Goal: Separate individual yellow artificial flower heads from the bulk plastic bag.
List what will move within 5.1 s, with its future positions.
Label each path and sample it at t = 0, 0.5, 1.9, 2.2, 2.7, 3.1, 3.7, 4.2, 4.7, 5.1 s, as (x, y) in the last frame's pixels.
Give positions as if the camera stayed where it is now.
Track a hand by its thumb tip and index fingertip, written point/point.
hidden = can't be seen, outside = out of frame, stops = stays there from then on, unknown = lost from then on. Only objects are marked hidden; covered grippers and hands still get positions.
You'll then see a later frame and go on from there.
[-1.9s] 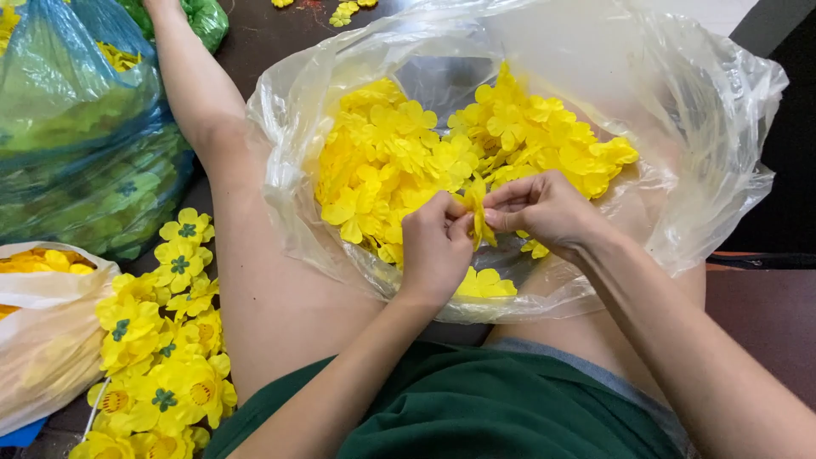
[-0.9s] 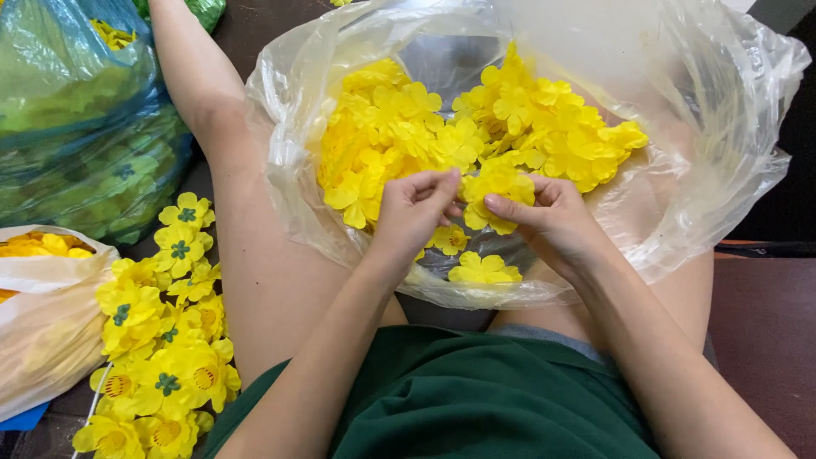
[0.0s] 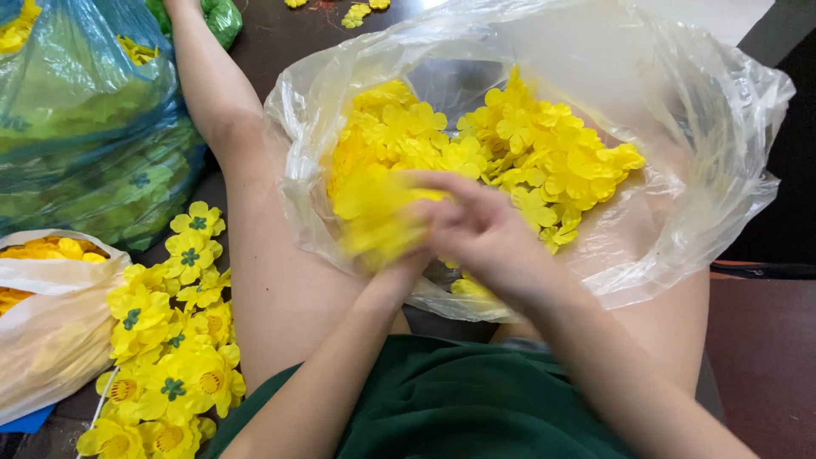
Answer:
yellow artificial flower head: (380, 214) outside stops
yellow artificial flower head: hidden hidden hidden (479, 149) (471, 156) (480, 191) (485, 218) (477, 222) stops
left hand: (445, 197)/(452, 205) (445, 204)/(437, 199) (510, 145)/(487, 128) (452, 135)/(453, 132) (453, 154)/(460, 146) (470, 209)/(477, 183) (471, 230)/(475, 218) (469, 223)/(467, 253) (462, 222)/(460, 209) (467, 219)/(459, 232)
right hand: (413, 239)/(396, 179) (481, 180)/(484, 181) (506, 166)/(517, 153) (540, 140)/(539, 127) (483, 174)/(484, 159) (489, 192)/(492, 182) (498, 224)/(496, 221) (475, 243)/(477, 227) (484, 224)/(484, 206) (484, 234)/(472, 208)

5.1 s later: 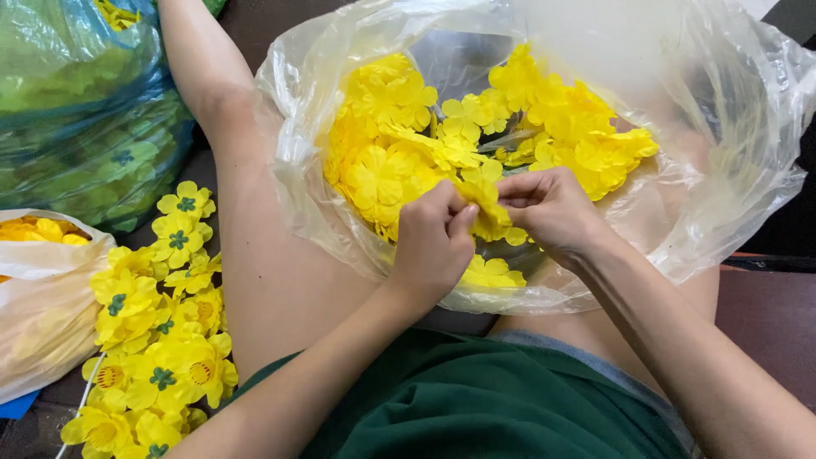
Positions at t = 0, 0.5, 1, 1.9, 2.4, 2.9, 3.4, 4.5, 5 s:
yellow artificial flower head: (483, 200) (480, 186) (501, 195) (453, 172) hidden hidden hidden hidden hidden
yellow layered flower with orange center: hidden hidden hidden hidden hidden hidden hidden (525, 179) (507, 183)
left hand: (472, 203)/(464, 217) (463, 189)/(468, 194) (458, 174)/(456, 178) (467, 188)/(480, 204) (501, 201)/(514, 181) (426, 132)/(402, 110) (483, 158)/(483, 157) (515, 172)/(521, 159) (497, 175)/(499, 169)
right hand: (489, 219)/(477, 191) (499, 196)/(492, 177) (486, 199)/(485, 184) (450, 240)/(460, 169) (506, 158)/(511, 146) (560, 148)/(568, 146) (563, 181)/(597, 145) (512, 182)/(533, 171) (487, 190)/(497, 170)

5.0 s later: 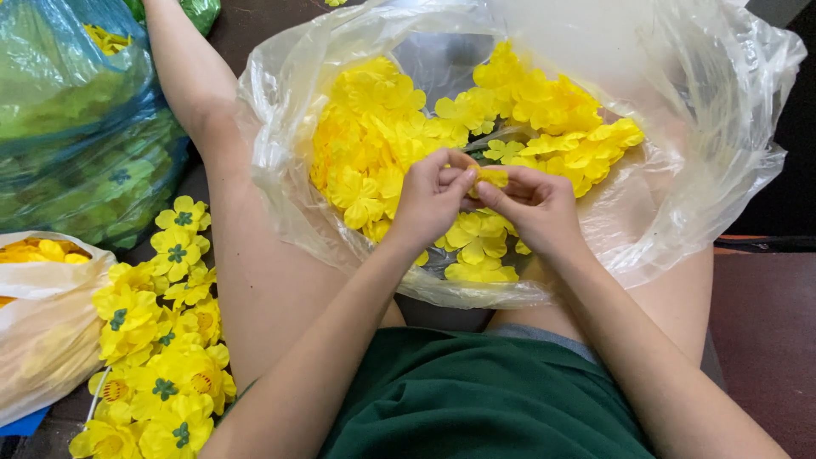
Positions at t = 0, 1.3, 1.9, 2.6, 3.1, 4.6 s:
yellow layered flower with orange center: (486, 177) (479, 172) (485, 174) (561, 161) (527, 194) (506, 174)
yellow fabric petal layer: hidden hidden hidden hidden (490, 122) (496, 169)
left hand: (476, 170)/(479, 165) (464, 174)/(468, 155) (470, 173)/(480, 167) (523, 159)/(532, 137) (474, 111)/(466, 119) (492, 164)/(498, 161)
right hand: (465, 185)/(475, 166) (484, 183)/(486, 173) (474, 184)/(518, 134) (566, 160)/(573, 148) (520, 194)/(504, 184) (504, 184)/(507, 168)

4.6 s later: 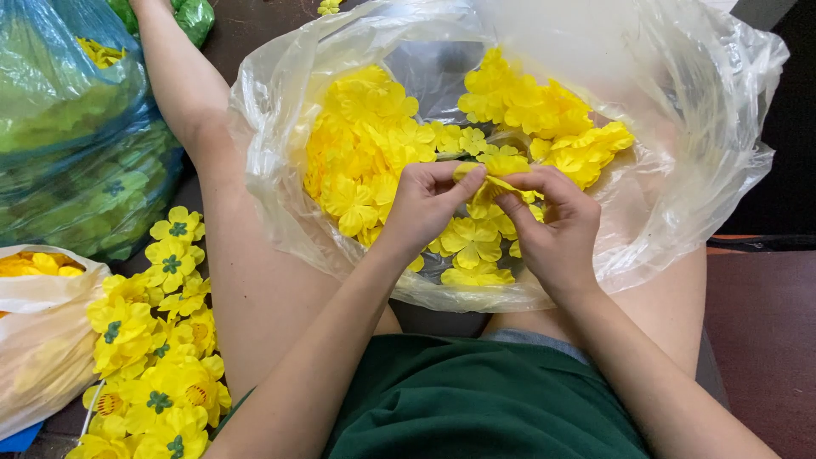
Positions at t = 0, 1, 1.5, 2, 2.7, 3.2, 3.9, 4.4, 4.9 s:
yellow layered flower with orange center: (500, 181) (502, 177) (546, 183) (554, 177) (477, 210) (490, 204) (494, 182) (489, 188) (481, 208)
yellow fabric petal layer: (490, 176) (502, 177) (546, 183) (554, 177) (477, 205) (490, 202) hidden hidden hidden
left hand: (486, 171)/(492, 169) (485, 176)/(493, 170) (474, 170)/(479, 166) (502, 178)/(488, 180) (426, 146)/(431, 145) (476, 183)/(480, 168) (474, 180)/(473, 163) (474, 208)/(479, 187) (468, 223)/(467, 221)
right hand: (498, 190)/(500, 175) (501, 171)/(501, 166) (549, 176)/(553, 166) (555, 175)/(563, 158) (481, 213)/(478, 192) (491, 197)/(487, 193) (489, 187)/(500, 187) (465, 196)/(488, 177) (499, 209)/(490, 198)

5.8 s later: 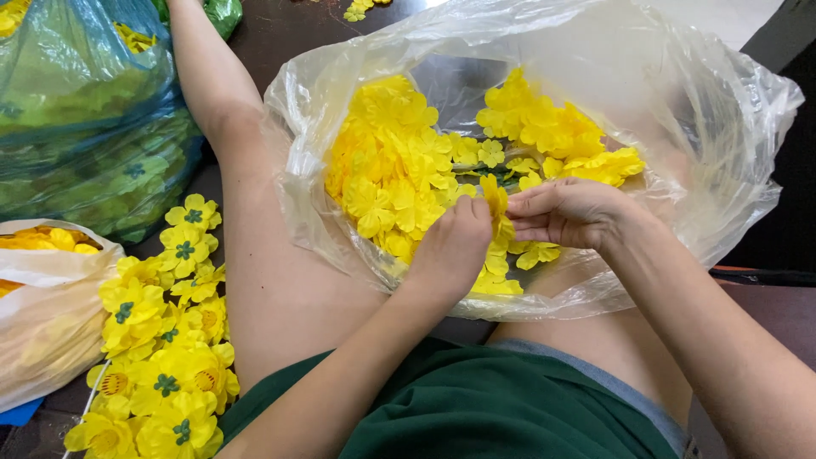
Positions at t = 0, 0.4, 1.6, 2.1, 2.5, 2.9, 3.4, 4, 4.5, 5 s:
yellow layered flower with orange center: (495, 213) (489, 222) (480, 172) (472, 168) (482, 176) (490, 184) (493, 214) (497, 223) (501, 205) (236, 337)
left hand: (480, 224)/(482, 213) (481, 232)/(486, 237) (470, 192)/(475, 182) (434, 159)/(443, 182) (453, 185)/(457, 183) (464, 183)/(466, 186) (477, 190)/(468, 176) (480, 200)/(484, 197) (469, 192)/(470, 190) (441, 223)/(442, 210)
right hand: (508, 210)/(504, 204) (505, 237)/(496, 211) (490, 184)/(483, 160) (469, 172)/(466, 158) (482, 177)/(476, 167) (490, 188)/(480, 170) (493, 215)/(487, 205) (495, 232)/(492, 220) (484, 199)/(487, 200) (422, 237)/(421, 219)

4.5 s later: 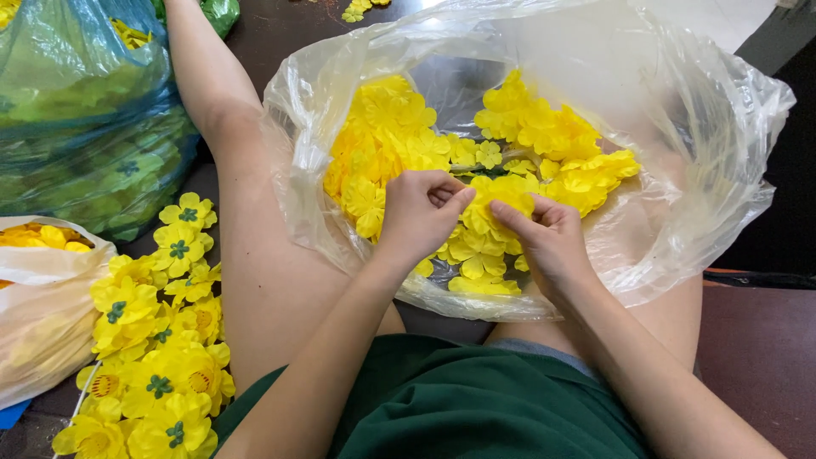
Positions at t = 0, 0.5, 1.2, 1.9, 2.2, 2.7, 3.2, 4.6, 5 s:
yellow layered flower with orange center: (498, 208) (231, 340) (213, 379) stops
small orange-tipped flower stamen: hidden hidden hidden hidden hidden (515, 217) (491, 211) (518, 210) (516, 206)
left hand: (467, 195)/(468, 193) (438, 225)/(439, 213) (388, 181)/(388, 179) (445, 224)/(462, 186) (427, 206)/(432, 192) (407, 187)/(421, 178) (402, 216)/(419, 212) (461, 134)/(467, 137) (495, 173)/(494, 164)
right hand: (483, 202)/(485, 203) (421, 239)/(420, 222) (561, 201)/(556, 187) (564, 217)/(560, 211) (568, 214)/(566, 204) (512, 227)/(511, 205) (492, 212)/(488, 193) (514, 213)/(518, 204) (511, 204)/(520, 191)

